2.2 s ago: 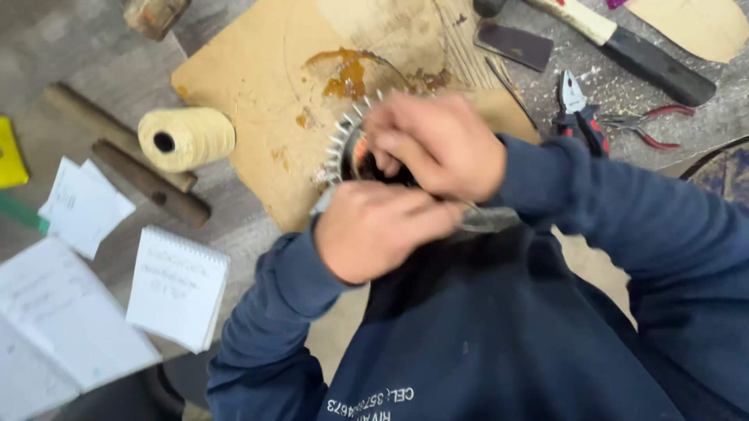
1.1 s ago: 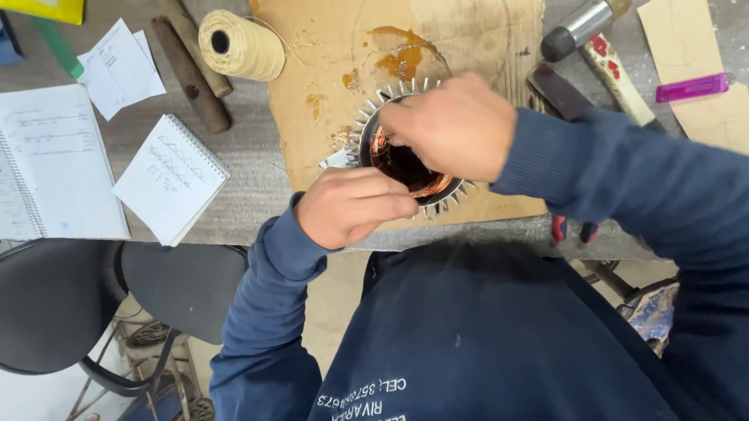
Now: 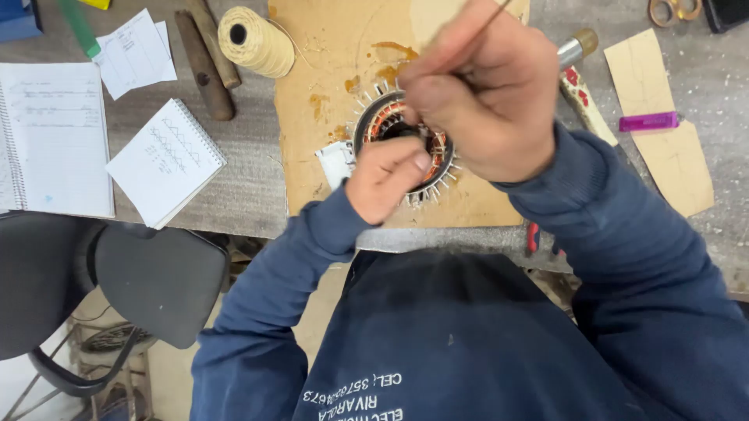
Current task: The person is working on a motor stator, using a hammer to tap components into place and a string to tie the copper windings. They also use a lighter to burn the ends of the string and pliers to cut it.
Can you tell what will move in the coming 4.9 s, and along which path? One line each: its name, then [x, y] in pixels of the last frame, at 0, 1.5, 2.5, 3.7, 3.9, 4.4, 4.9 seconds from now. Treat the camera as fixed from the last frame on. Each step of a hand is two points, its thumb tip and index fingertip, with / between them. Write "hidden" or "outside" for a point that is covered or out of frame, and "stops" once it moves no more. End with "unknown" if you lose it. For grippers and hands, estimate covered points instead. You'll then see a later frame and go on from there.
finned motor stator with copper windings: [404, 143] [395, 133] [402, 129] [404, 132] [398, 127] [388, 118] [384, 117]
length of cream lacing string: [439, 123] [422, 170] [440, 159] [458, 153] [438, 146] [401, 109] [402, 114]
left hand: [431, 159]/[414, 182] [433, 189]/[402, 207] [430, 173]/[428, 185] [412, 147]/[394, 158] [398, 141]/[384, 153] [376, 147]/[376, 157] [370, 148]/[371, 161]
right hand: [416, 74]/[422, 74] [435, 157]/[464, 192] [436, 170]/[470, 197] [473, 178]/[465, 159] [449, 165]/[443, 148] [396, 114]/[401, 126] [402, 112]/[417, 111]

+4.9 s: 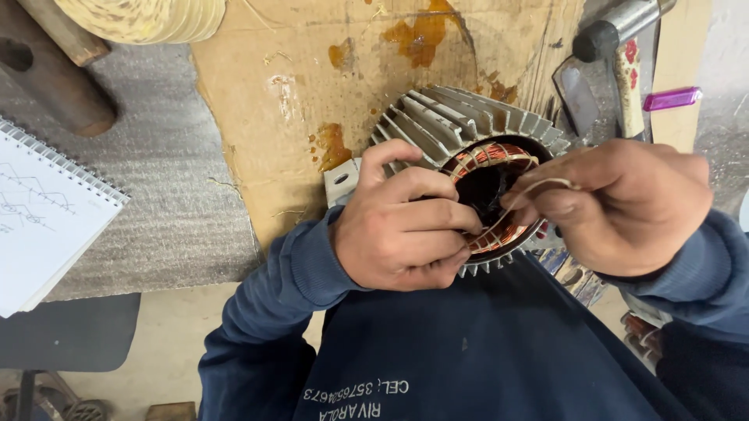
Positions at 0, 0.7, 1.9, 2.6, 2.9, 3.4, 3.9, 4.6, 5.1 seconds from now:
finned motor stator with copper windings: [474, 178] [462, 173] [483, 181] [495, 189] [495, 185] [491, 181] [489, 180] [492, 181] [487, 177]
length of cream lacing string: [523, 189] [471, 206] [453, 192] [474, 185] [494, 214] [452, 188] [457, 191] [441, 214] [433, 201]
left hand: [472, 244]/[457, 245] [466, 240]/[445, 243] [467, 247]/[458, 240] [471, 255]/[458, 247] [471, 265]/[466, 254] [465, 258]/[461, 245] [462, 254]/[455, 241] [464, 239]/[450, 235] [457, 234]/[441, 230]
right hand: [548, 208]/[540, 180] [473, 185]/[509, 184] [506, 179]/[509, 200] [526, 178]/[511, 189] [532, 190]/[493, 189] [482, 206]/[476, 203] [483, 199]/[485, 216] [461, 212]/[465, 236] [466, 205]/[469, 223]

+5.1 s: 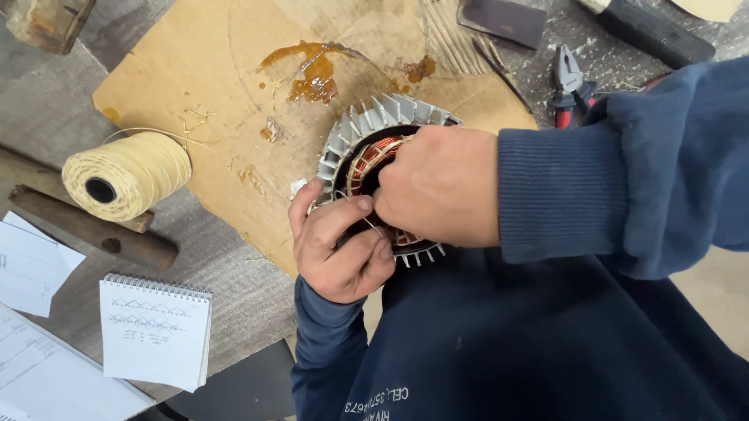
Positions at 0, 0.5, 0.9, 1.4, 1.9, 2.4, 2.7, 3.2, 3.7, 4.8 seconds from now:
finned motor stator with copper windings: [392, 175] [391, 178] [397, 184] [395, 186] [399, 183] [390, 197] [390, 198] [374, 195] [378, 185] [385, 185]
length of cream lacing string: [363, 216] [361, 200] [422, 195] [374, 201] [485, 209] [443, 215] [413, 218] [405, 220] [399, 209] [460, 221]
left hand: [379, 239]/[381, 236] [382, 239]/[381, 235] [382, 241]/[383, 239] [380, 246]/[382, 240] [391, 210]/[392, 220] [390, 202]/[394, 221] [383, 204]/[390, 213] [384, 212]/[391, 212] [399, 219]/[398, 214] [421, 216]/[435, 205]
right hand: [405, 201]/[418, 214] [419, 193]/[428, 204] [477, 189]/[460, 167] [500, 210]/[484, 189] [578, 261]/[563, 253] [484, 226]/[465, 200] [438, 225]/[427, 207] [414, 215]/[381, 159] [404, 208]/[394, 190] [514, 262]/[496, 253]

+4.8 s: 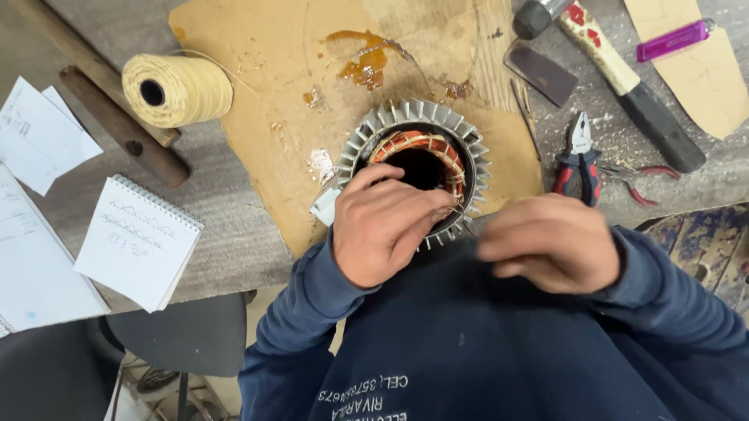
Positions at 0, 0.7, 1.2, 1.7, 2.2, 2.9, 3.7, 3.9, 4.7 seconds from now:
length of cream lacing string: [466, 220] [463, 206] [447, 204] [439, 189] [437, 191] [464, 197] [466, 206] hidden hidden
left hand: [435, 206]/[449, 202] [435, 208]/[437, 213] [426, 203]/[438, 202] [417, 210]/[427, 212] [418, 217]/[426, 221] [434, 204]/[437, 218] [444, 209]/[447, 219] [430, 211]/[419, 226] [446, 223]/[449, 205]
right hand: [499, 266]/[487, 254] [454, 249]/[490, 255] [443, 219]/[475, 222] [443, 210]/[444, 159] [435, 183]/[448, 173] [455, 153]/[454, 143] [482, 204]/[464, 198] [410, 204]/[383, 202] [436, 321]/[426, 317]

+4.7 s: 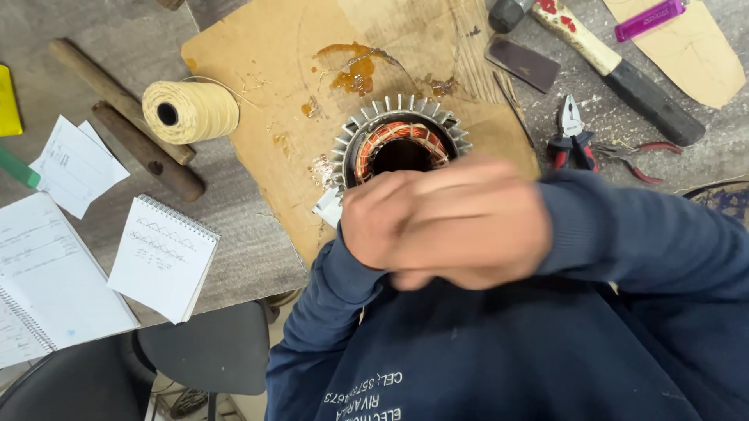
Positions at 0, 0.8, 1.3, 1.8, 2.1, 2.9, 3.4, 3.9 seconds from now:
length of cream lacing string: hidden [464, 217] [406, 228] [349, 238] [430, 231] [441, 212] [446, 204] hidden
left hand: [433, 203]/[435, 187] [443, 213]/[446, 215] [452, 217]/[432, 179] [418, 210]/[421, 205] [452, 219]/[422, 179] [449, 191]/[453, 206] [434, 200]/[442, 180] [448, 213]/[455, 188]
right hand: [401, 266]/[400, 272] [506, 273]/[476, 160] [480, 204]/[483, 228] [354, 218]/[402, 236] [511, 239]/[550, 259] [632, 243]/[555, 219] [442, 215]/[461, 196] [447, 217]/[456, 219]

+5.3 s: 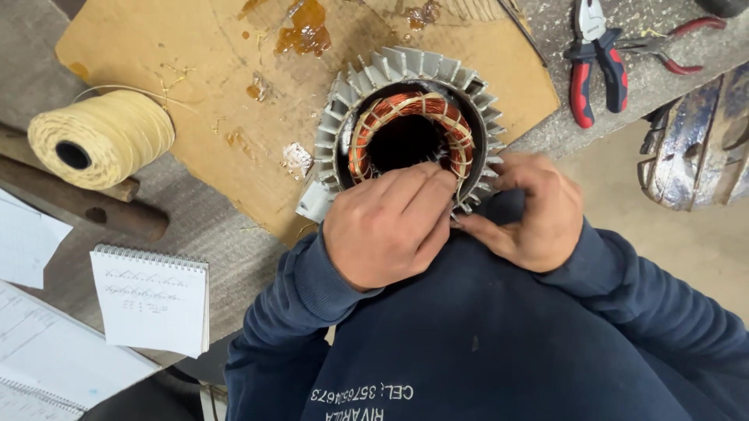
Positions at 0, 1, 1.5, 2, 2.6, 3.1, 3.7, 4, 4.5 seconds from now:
finned motor stator with copper windings: [407, 136] [414, 140] [412, 141] [402, 147] [391, 144] [392, 131] [397, 130] [403, 163] [389, 136]
length of cream lacing string: [459, 208] [489, 213] [507, 216] [510, 201] [458, 209] [471, 246] [479, 255] [483, 260] [448, 269]
left hand: [444, 199]/[450, 182] [465, 194]/[463, 185] [463, 183]/[471, 190] [474, 203]/[467, 211] [493, 192]/[424, 159] [488, 153]/[424, 159] [481, 149]/[430, 157] [493, 187]/[432, 175] [490, 160]/[438, 157]
right hand: [456, 224]/[507, 180] [444, 232]/[466, 191] [536, 246]/[514, 239] [538, 210]/[538, 223] [471, 237]/[472, 228] [510, 273]/[524, 267] [449, 273]/[486, 260] [521, 289]/[528, 277] [408, 227]/[460, 231]

